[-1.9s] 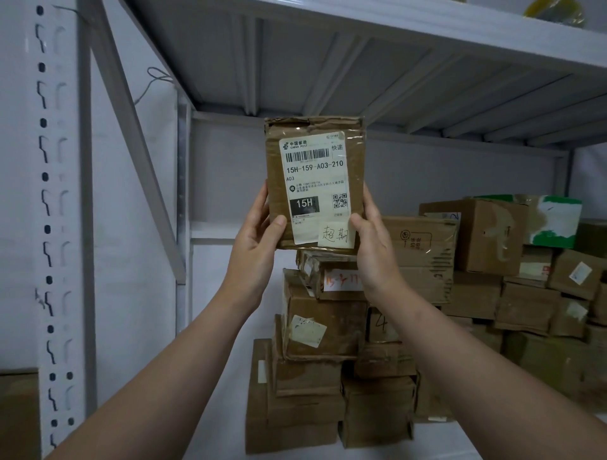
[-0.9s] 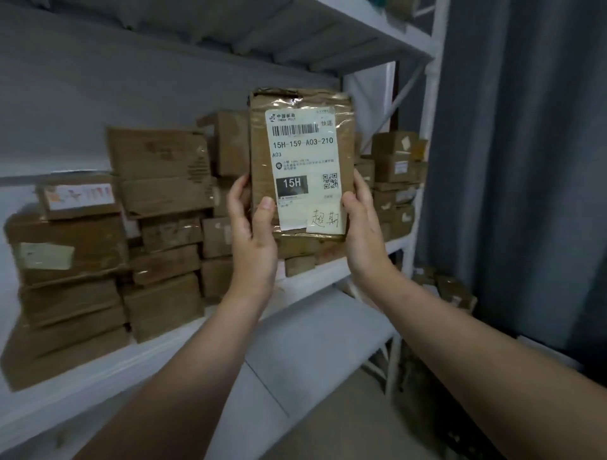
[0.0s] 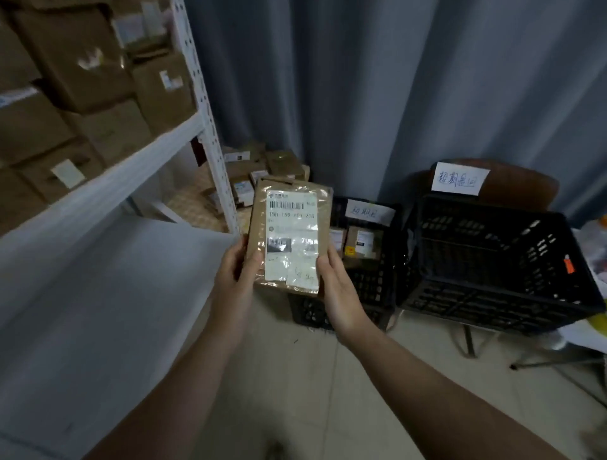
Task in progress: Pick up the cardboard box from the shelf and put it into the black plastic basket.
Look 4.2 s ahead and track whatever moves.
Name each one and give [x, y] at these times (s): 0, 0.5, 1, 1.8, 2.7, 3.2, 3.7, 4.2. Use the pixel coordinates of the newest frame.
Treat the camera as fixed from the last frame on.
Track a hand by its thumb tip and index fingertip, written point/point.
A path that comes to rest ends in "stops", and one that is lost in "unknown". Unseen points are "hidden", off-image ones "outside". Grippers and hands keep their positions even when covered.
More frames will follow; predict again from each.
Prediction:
small cardboard box with 15H label: [290, 236] [339, 214] [355, 224] [338, 225] [342, 226] [342, 226] [342, 226] hidden
left hand: [259, 249]/[257, 231] [323, 220]/[323, 214] [350, 228]/[346, 227] [328, 239]/[331, 223] [351, 190]/[348, 182] [362, 110]/[347, 93] [186, 49]/outside unknown
right hand: [320, 254]/[321, 232] [356, 225]/[359, 217] [366, 226]/[367, 227] [347, 235]/[351, 228] [365, 192]/[365, 185] [392, 101]/[388, 87] [249, 36]/[224, 4] unknown

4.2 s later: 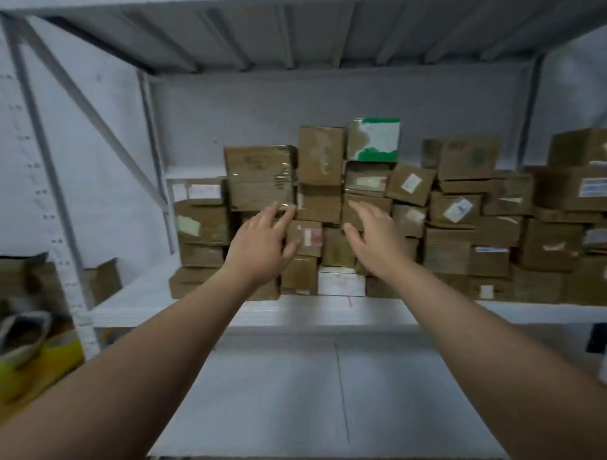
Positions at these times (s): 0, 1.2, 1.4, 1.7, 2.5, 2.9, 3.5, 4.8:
long narrow cardboard box marked 2-1-3: [199, 191] [187, 180] [156, 169] [134, 162] [135, 162] [124, 170] [123, 204] [125, 282]
left hand: [300, 235]/[292, 199] [196, 209]/[192, 182] [180, 204]/[165, 180] [148, 204]/[141, 180] [116, 171]/[114, 155] [113, 180]/[108, 157] [103, 220]/[87, 194] [128, 284]/[122, 280]
right hand: [345, 222]/[348, 199] [206, 191]/[212, 173] [180, 181]/[191, 174] [159, 172]/[176, 171] [178, 161]/[194, 145] [172, 182]/[171, 152] [180, 225]/[190, 199] [148, 287]/[144, 277]

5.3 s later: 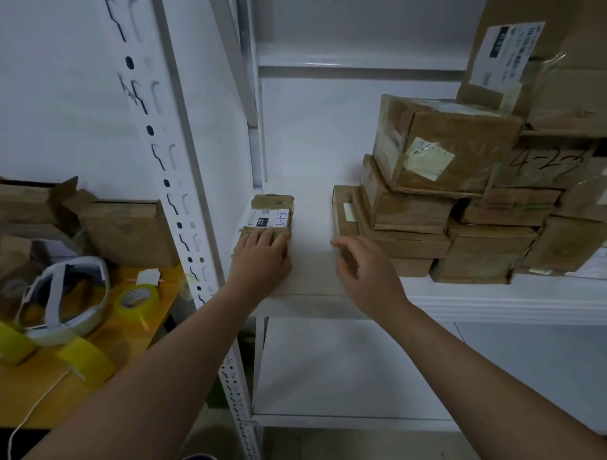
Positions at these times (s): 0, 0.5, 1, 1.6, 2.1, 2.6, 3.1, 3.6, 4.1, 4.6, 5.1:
large cardboard box with 122 label and sticky note: [444, 147] [444, 147] [448, 144] [439, 122] [435, 76] [430, 102] [411, 98] [431, 155] outside hidden outside
left hand: [285, 254]/[283, 235] [359, 220]/[348, 192] [442, 151]/[438, 93] [437, 138]/[424, 103] [378, 134]/[382, 110] [381, 83]/[379, 96] [362, 81]/[368, 93] [371, 170]/[372, 147] outside unknown
right hand: [340, 256]/[330, 241] [403, 219]/[395, 214] [515, 147]/[541, 113] [514, 129]/[509, 120] [476, 150]/[515, 78] [518, 101]/[546, 53] [484, 98]/[506, 55] [529, 161]/[549, 129] outside unknown

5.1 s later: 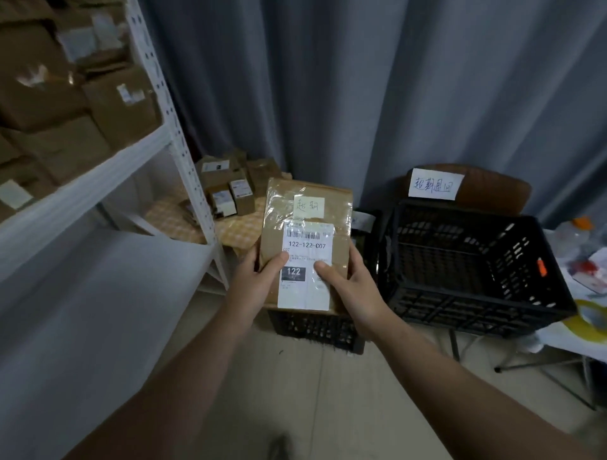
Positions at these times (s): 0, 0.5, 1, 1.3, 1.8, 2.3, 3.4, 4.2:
large cardboard box with 122 label and sticky note: [306, 247] [345, 231] [338, 290] [337, 299] [339, 289] [350, 293] [345, 303] [350, 310]
left hand: [285, 252]/[281, 236] [333, 212]/[328, 207] [319, 261]/[321, 259] [324, 261]/[310, 252] [328, 248]/[320, 245] [342, 266]/[338, 255] [332, 286]/[327, 262] [323, 294]/[327, 271]
right hand: [316, 265]/[332, 234] [351, 225]/[363, 216] [342, 267]/[354, 263] [344, 275]/[353, 261] [349, 266]/[357, 251] [357, 278]/[365, 266] [336, 287]/[346, 271] [332, 300]/[343, 279]

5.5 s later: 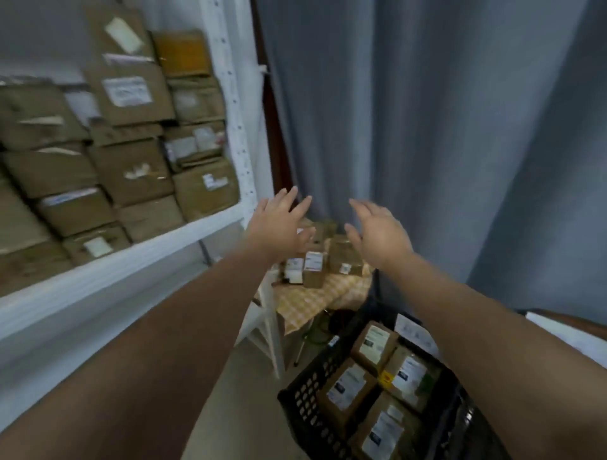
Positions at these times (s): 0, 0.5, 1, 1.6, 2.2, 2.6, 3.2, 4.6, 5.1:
left hand: [313, 224]/[307, 190] outside unknown
right hand: [347, 222]/[353, 196] [50, 226]/[53, 178] unknown

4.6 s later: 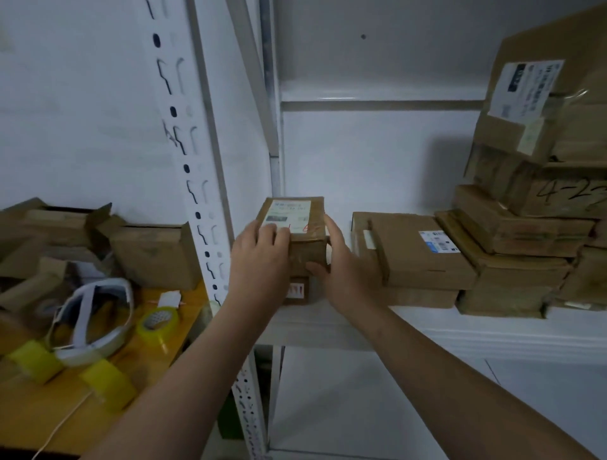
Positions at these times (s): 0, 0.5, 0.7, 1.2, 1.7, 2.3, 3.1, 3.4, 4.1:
flat cardboard box with blue and white label: [419, 249] [419, 249] [419, 249] [415, 246] [406, 219] [389, 161] [414, 187] [421, 183] [387, 185]
left hand: [290, 252]/[284, 222] [298, 261]/[295, 228] [333, 257]/[324, 225] [397, 292]/[412, 266] [373, 258]/[376, 238] [339, 196]/[311, 170] [347, 166]/[361, 162] [359, 157]/[358, 163] [362, 231]/[362, 192]
right hand: [309, 262]/[324, 212] [335, 253]/[326, 225] [381, 253]/[367, 229] [463, 289]/[451, 271] [447, 235]/[463, 220] [423, 203]/[426, 188] [507, 179]/[497, 163] [530, 181]/[507, 178] [449, 192]/[458, 183]

